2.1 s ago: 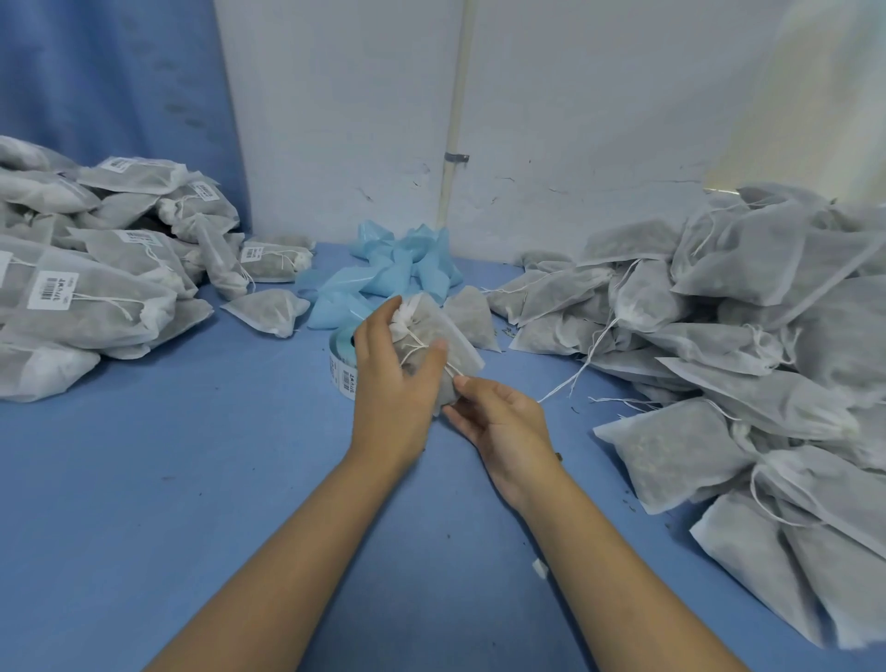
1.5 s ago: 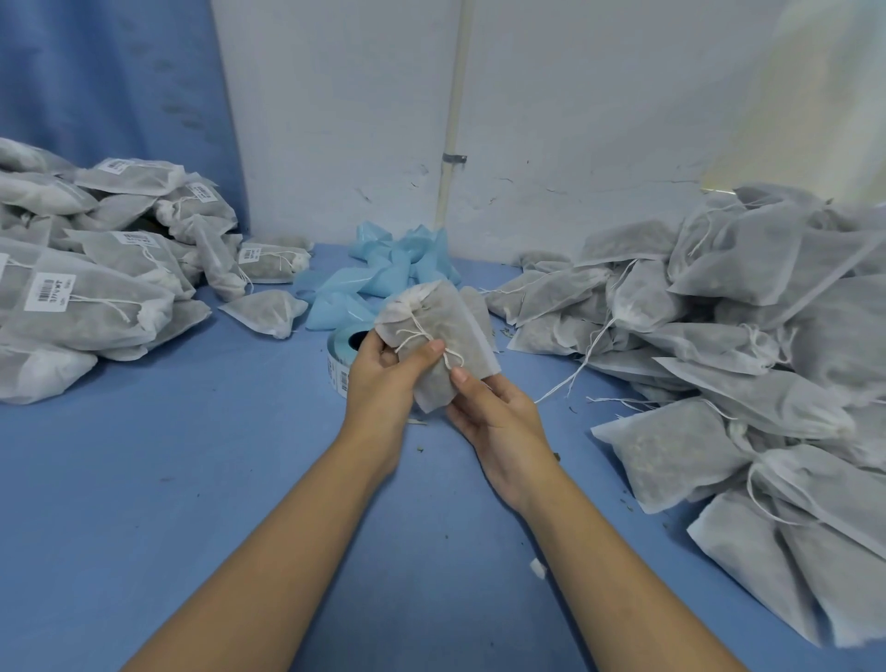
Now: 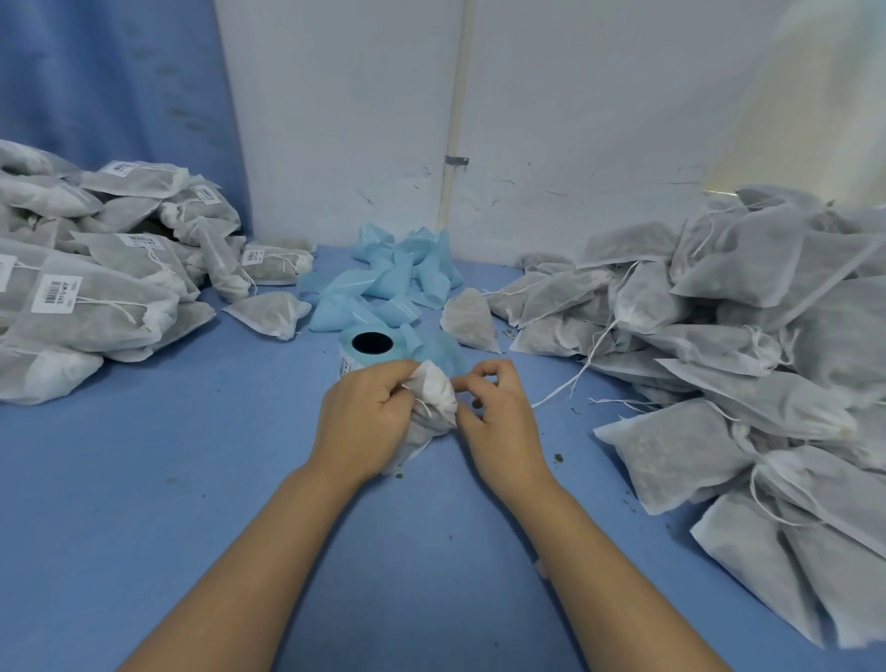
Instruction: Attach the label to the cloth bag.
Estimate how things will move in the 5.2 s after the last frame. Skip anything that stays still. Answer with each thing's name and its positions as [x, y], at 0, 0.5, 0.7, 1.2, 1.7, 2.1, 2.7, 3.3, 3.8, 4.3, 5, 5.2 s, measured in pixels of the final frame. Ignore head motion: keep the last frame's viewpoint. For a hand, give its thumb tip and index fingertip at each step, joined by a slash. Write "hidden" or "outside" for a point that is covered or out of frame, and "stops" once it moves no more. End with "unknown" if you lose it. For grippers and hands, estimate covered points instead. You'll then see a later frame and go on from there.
white drawstring cloth bag: [422, 410] [411, 408] [416, 412] [421, 421] [422, 415] [418, 389] [402, 345] [418, 334] [432, 347] [457, 338] [460, 342] [463, 344]
white barcode label: hidden hidden hidden hidden [478, 377] [489, 354] [451, 361] [436, 374] [426, 390] [449, 373] [455, 368] [458, 367]
left hand: [399, 398]/[415, 410] [385, 388]/[399, 397] [390, 394]/[407, 405] [402, 414]/[430, 403] [398, 404]/[433, 385] [401, 389]/[412, 331] [407, 352]/[374, 324] [422, 350]/[405, 319] [426, 348]/[421, 317] [448, 338]/[446, 348] [440, 341]/[451, 381] [446, 353]/[444, 378]
right hand: [452, 396]/[437, 386] [498, 378]/[481, 366] [488, 385]/[488, 337] [454, 390]/[450, 372] [485, 371]/[479, 363] [496, 369]/[500, 351] [443, 375]/[450, 370] [423, 383]/[422, 386] [418, 384]/[455, 352] [441, 370]/[440, 353] [467, 352]/[451, 366] [470, 350]/[453, 370]

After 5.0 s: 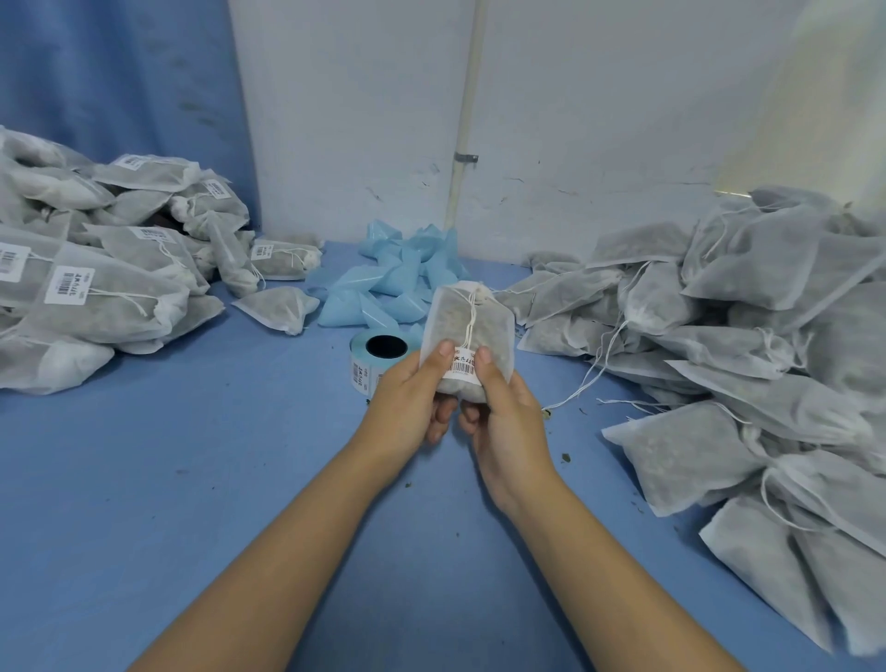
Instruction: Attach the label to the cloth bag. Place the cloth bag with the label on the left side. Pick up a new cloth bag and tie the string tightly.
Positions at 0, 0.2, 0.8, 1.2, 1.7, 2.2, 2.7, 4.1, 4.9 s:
white drawstring cloth bag: [469, 339] [473, 342] [250, 220] stops
white drawstring cloth bag: [658, 298] [658, 298] [658, 298] [660, 297] [616, 319] [528, 361] [525, 365] [478, 334] [494, 371]
left hand: [450, 338]/[460, 378] [455, 350]/[453, 376] [412, 305]/[406, 286] [450, 341]/[459, 321] [463, 369]/[479, 355] [476, 375]/[489, 364] [467, 376]/[471, 394] [460, 381]/[476, 385] [460, 366]/[468, 380]
right hand: [476, 350]/[459, 364] [479, 347]/[462, 368] [522, 361]/[558, 334] [594, 344]/[615, 337] [555, 345]/[548, 341] [474, 363]/[465, 362] [469, 380]/[465, 374] [489, 397]/[470, 357] [485, 375]/[489, 365]

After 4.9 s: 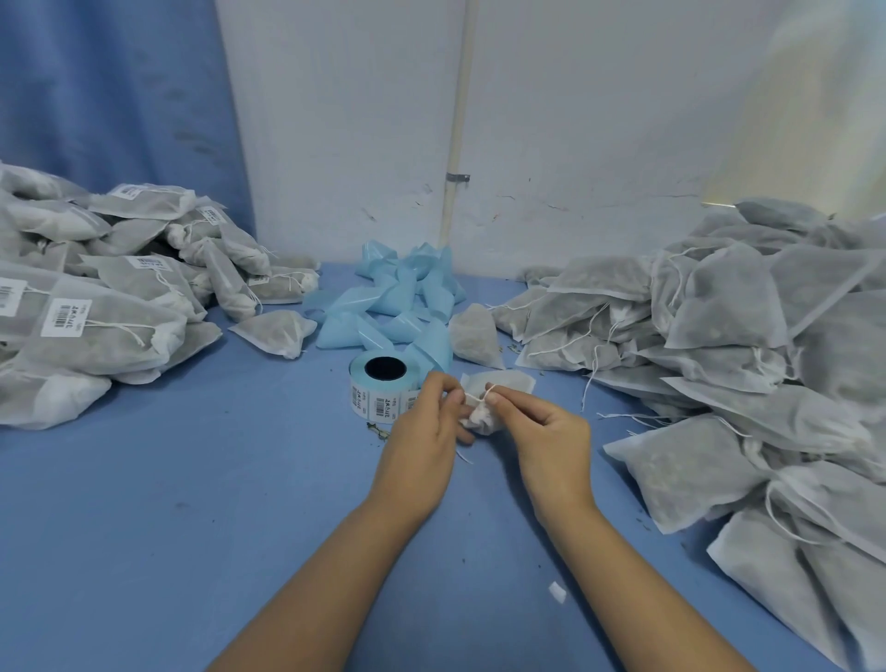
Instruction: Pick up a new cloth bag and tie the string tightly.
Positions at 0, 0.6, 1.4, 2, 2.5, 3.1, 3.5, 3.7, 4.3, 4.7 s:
white drawstring cloth bag: [494, 392] [497, 393] [497, 382] [491, 385] [488, 388] [456, 373] [457, 389] [457, 391] [440, 368] [425, 415]
left hand: [460, 386]/[468, 401] [460, 398]/[471, 399] [469, 401]/[479, 408] [460, 402]/[472, 406] [462, 420]/[467, 386] [393, 361]/[407, 325] [391, 392]/[424, 343] [397, 373]/[425, 342] [451, 365]/[433, 353] [414, 406]/[422, 391]
right hand: [485, 394]/[489, 385] [465, 414]/[461, 418] [493, 392]/[490, 398] [504, 392]/[500, 391] [507, 382]/[505, 389] [480, 392]/[496, 394] [475, 401]/[487, 403] [477, 402]/[484, 405] [465, 399]/[480, 401] [480, 411]/[485, 412]

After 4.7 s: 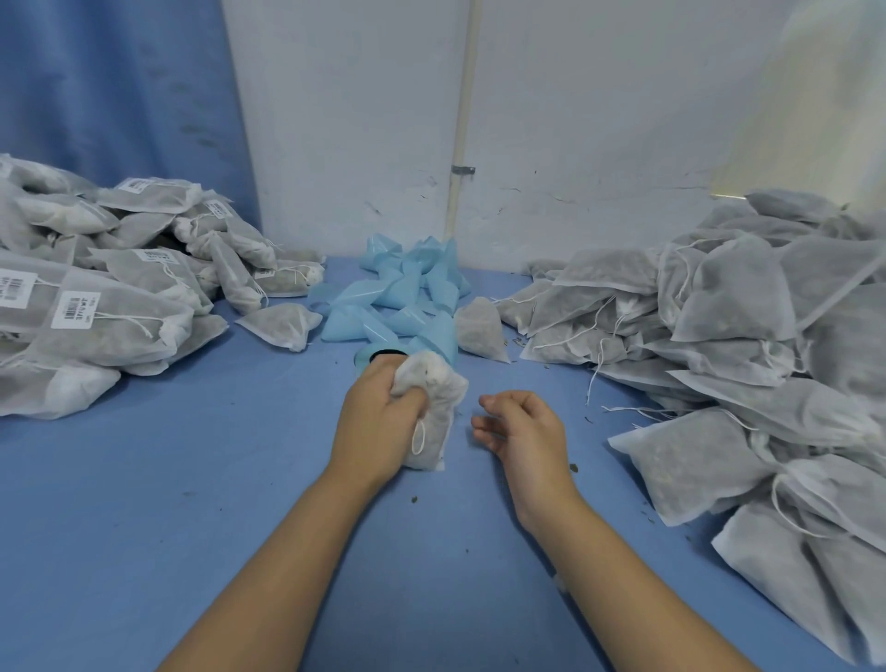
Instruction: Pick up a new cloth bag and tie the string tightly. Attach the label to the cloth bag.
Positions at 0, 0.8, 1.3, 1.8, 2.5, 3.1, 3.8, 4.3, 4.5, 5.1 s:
white drawstring cloth bag: [429, 407] [434, 421] [453, 432] [455, 434] [456, 432] [453, 428] [439, 385] [420, 347] [426, 344] [445, 359]
blue roll of barcode labels: [377, 362] [387, 368] [399, 376] [403, 376] stops
white barcode label: hidden hidden hidden hidden hidden hidden [499, 369] [467, 372] [460, 371] [456, 398]
left hand: [418, 398]/[426, 383] [427, 418]/[430, 411] [449, 432]/[478, 411] [451, 431]/[480, 403] [453, 429]/[472, 406] [450, 426]/[466, 404] [436, 388]/[433, 338] [417, 344]/[408, 323] [431, 345]/[421, 321] [448, 350]/[446, 348]
right hand: [484, 404]/[489, 404] [466, 410]/[449, 364] [485, 411]/[485, 371] [486, 417]/[469, 388] [491, 417]/[467, 391] [489, 392]/[486, 386] [513, 383]/[514, 371] [462, 381]/[463, 385] [456, 380]/[455, 386] [455, 394]/[472, 367]

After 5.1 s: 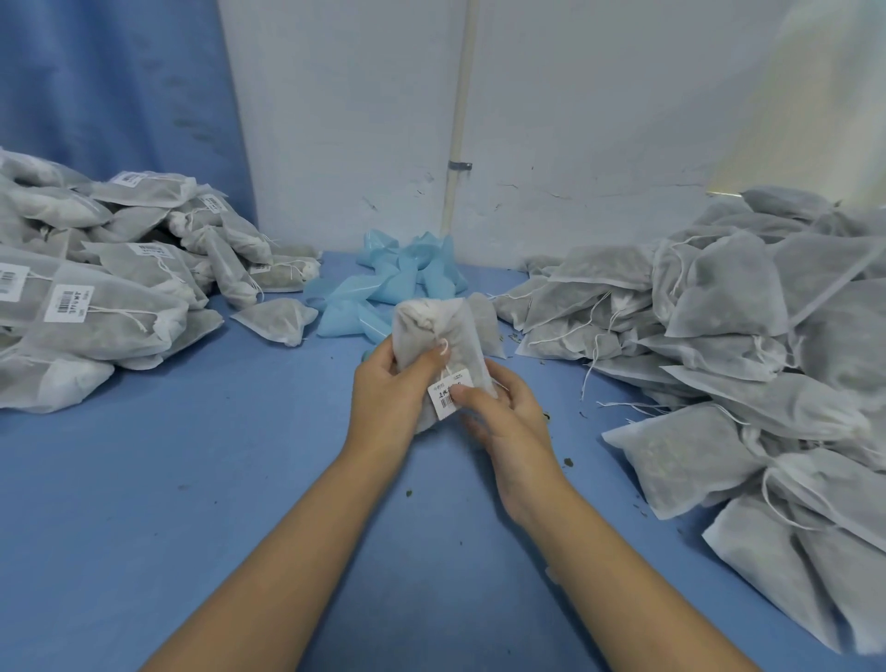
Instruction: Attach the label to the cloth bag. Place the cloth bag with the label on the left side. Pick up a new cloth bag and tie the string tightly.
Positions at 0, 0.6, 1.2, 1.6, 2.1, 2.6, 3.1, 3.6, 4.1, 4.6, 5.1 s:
white drawstring cloth bag: [440, 353] [468, 342] [471, 347] [244, 302] stops
white drawstring cloth bag: hidden hidden hidden hidden [561, 335] [568, 336] [577, 352] [556, 381] [566, 378] [560, 371] [546, 373]
white barcode label: [451, 392] [468, 374] [472, 378] [248, 278] stops
left hand: [443, 344]/[441, 342] [463, 350]/[460, 384] [460, 362]/[460, 389] [404, 323]/[372, 320] [468, 334]/[472, 317] [481, 345]/[506, 336] [478, 365]/[495, 397] [477, 384]/[485, 391] [511, 417]/[516, 433] [490, 403]/[491, 407] [486, 415]/[491, 414]
right hand: [450, 389]/[468, 362] [477, 367]/[474, 362] [487, 362]/[487, 369] [481, 378]/[484, 370] [556, 367]/[580, 339] [581, 368]/[582, 367] [488, 392]/[477, 395] [503, 396]/[481, 403] [521, 386]/[515, 381] [526, 381]/[520, 383] [511, 393]/[516, 409]

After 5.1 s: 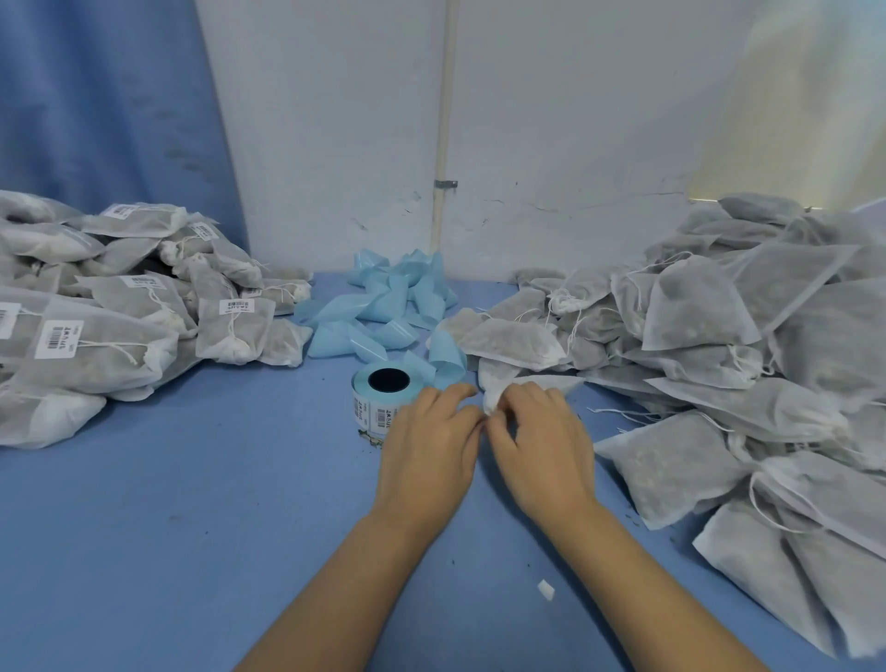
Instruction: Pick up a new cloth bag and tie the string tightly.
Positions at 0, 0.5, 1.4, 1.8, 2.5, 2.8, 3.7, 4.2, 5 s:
white drawstring cloth bag: [533, 387] [526, 395] [512, 410] [526, 406] [503, 405] [489, 413] [489, 403] [481, 410] [483, 410]
left hand: [476, 431]/[480, 430] [466, 397]/[484, 391] [454, 390]/[457, 405] [461, 395]/[467, 402] [457, 395]/[462, 406] [464, 396]/[468, 411] [480, 406]/[486, 401] [454, 397]/[461, 393] [458, 407]/[467, 411]
right hand: [500, 408]/[506, 424] [487, 419]/[470, 379] [464, 411]/[460, 408] [472, 415]/[473, 416] [468, 412]/[471, 425] [481, 404]/[478, 407] [486, 404]/[490, 414] [486, 404]/[486, 404] [481, 409]/[483, 417]

